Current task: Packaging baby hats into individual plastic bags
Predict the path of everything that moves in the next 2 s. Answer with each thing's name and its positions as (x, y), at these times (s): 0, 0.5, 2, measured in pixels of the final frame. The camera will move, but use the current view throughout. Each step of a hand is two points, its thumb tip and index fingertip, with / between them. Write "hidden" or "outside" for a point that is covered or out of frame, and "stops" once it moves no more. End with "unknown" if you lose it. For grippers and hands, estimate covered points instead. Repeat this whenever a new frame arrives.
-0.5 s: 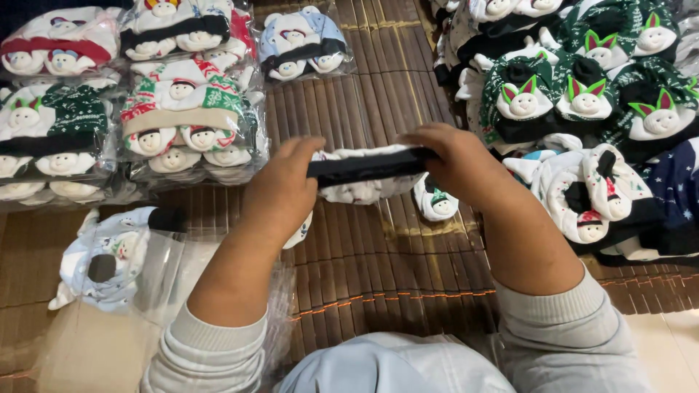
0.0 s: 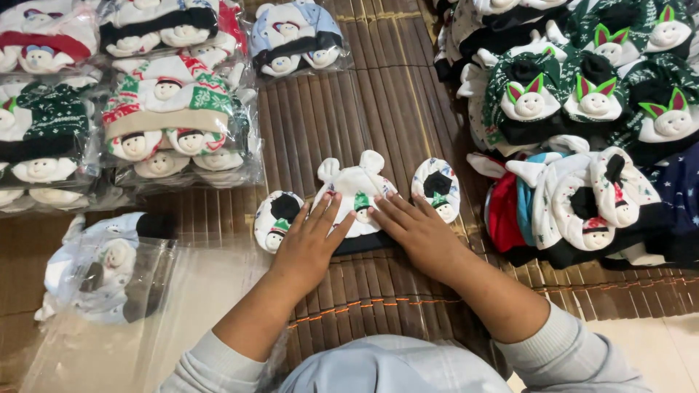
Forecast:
white baby hat with ears and dark brim: (356, 205) (357, 201) (367, 195)
left hand: (323, 237)/(354, 210) (357, 238)/(376, 209) (370, 212)/(380, 190)
right hand: (397, 237)/(370, 209) (395, 256)/(369, 224) (384, 249)/(370, 229)

